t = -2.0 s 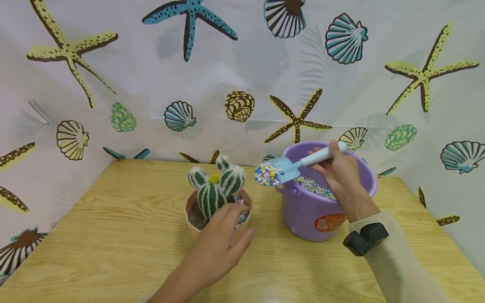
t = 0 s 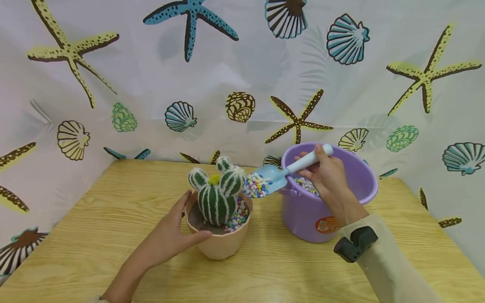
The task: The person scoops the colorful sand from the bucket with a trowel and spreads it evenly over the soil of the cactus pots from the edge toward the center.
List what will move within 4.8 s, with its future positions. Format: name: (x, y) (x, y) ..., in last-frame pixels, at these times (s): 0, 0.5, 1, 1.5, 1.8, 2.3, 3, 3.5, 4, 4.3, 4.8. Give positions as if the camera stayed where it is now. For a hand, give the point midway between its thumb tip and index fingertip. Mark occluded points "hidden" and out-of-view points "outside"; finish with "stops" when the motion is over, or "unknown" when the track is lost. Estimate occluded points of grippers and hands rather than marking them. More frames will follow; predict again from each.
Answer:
left hand: (192, 202) (201, 206) (196, 203) (202, 211) (202, 207) (199, 210) (199, 211) (199, 206) (203, 205) stops
right hand: (297, 146) (298, 147) (297, 147) (297, 147) (296, 147) (287, 145) (285, 145) (285, 143) (285, 142) (282, 141) (279, 135)

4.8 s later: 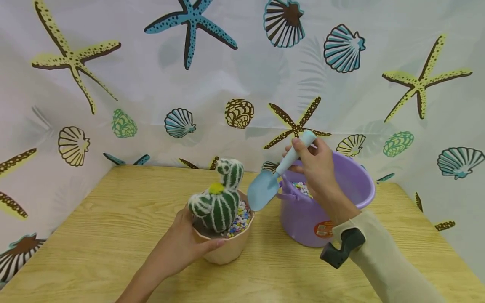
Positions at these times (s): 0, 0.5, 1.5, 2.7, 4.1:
light blue plastic trowel: (277, 174) (269, 181) (287, 175) (327, 167) (343, 174)
left hand: (202, 209) (198, 211) (193, 221) (242, 238) (271, 201)
right hand: (276, 140) (266, 148) (290, 140) (337, 137) (349, 144)

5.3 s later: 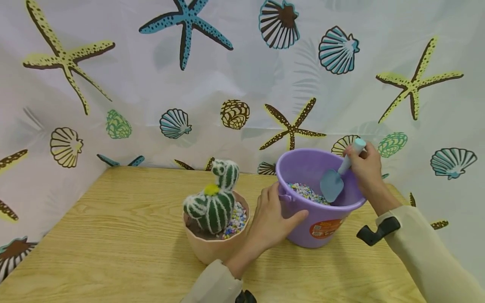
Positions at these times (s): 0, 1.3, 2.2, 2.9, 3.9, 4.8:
light blue plastic trowel: (340, 173) (333, 177) (330, 180) (327, 182) (325, 181) (325, 174)
right hand: (325, 147) (318, 156) (320, 154) (319, 154) (321, 151) (327, 148)

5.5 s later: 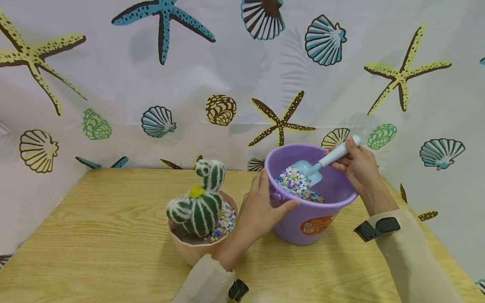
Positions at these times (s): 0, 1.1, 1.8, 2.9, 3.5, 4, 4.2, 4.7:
light blue plastic trowel: (317, 167) (318, 167) (318, 164) (315, 163) (308, 167) (302, 170) (298, 172) (292, 176)
left hand: (265, 178) (263, 180) (262, 186) (255, 194) (251, 200) (243, 207) (238, 211) (231, 221)
right hand: (321, 141) (321, 141) (326, 141) (326, 139) (319, 143) (312, 145) (308, 146) (301, 149)

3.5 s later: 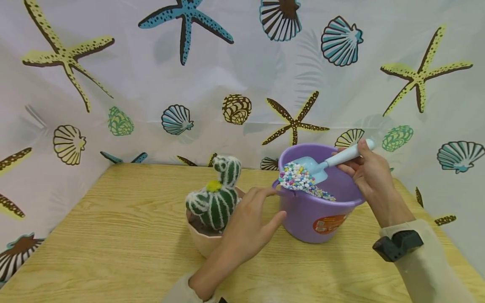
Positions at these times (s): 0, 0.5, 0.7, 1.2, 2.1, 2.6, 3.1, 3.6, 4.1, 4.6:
light blue plastic trowel: (322, 166) (316, 169) (312, 170) (306, 174) (293, 176) (289, 178) (286, 180) stops
left hand: (266, 196) (258, 202) (254, 205) (246, 214) (226, 228) (212, 233) (200, 225) (194, 214) (196, 203) (198, 208)
right hand: (333, 142) (326, 144) (323, 145) (315, 148) (303, 150) (299, 151) stops

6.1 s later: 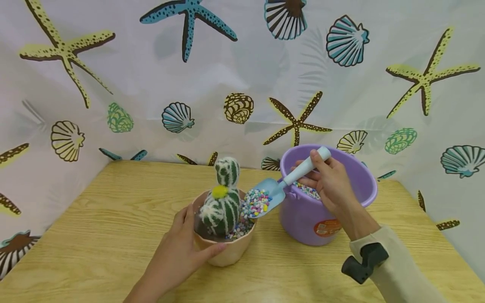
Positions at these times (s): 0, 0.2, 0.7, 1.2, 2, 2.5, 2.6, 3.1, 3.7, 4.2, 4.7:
light blue plastic trowel: (282, 184) (282, 185) (282, 186) (283, 185) (274, 189) (282, 186) (283, 185) (290, 182) (301, 177) (305, 176) (311, 175)
left hand: (200, 211) (201, 209) (203, 208) (201, 207) (203, 207) (191, 212) (192, 213) (196, 227) (214, 246) (229, 255) (237, 259)
right hand: (291, 154) (290, 154) (290, 154) (289, 151) (277, 154) (287, 151) (288, 150) (296, 148) (309, 144) (314, 144) (321, 143)

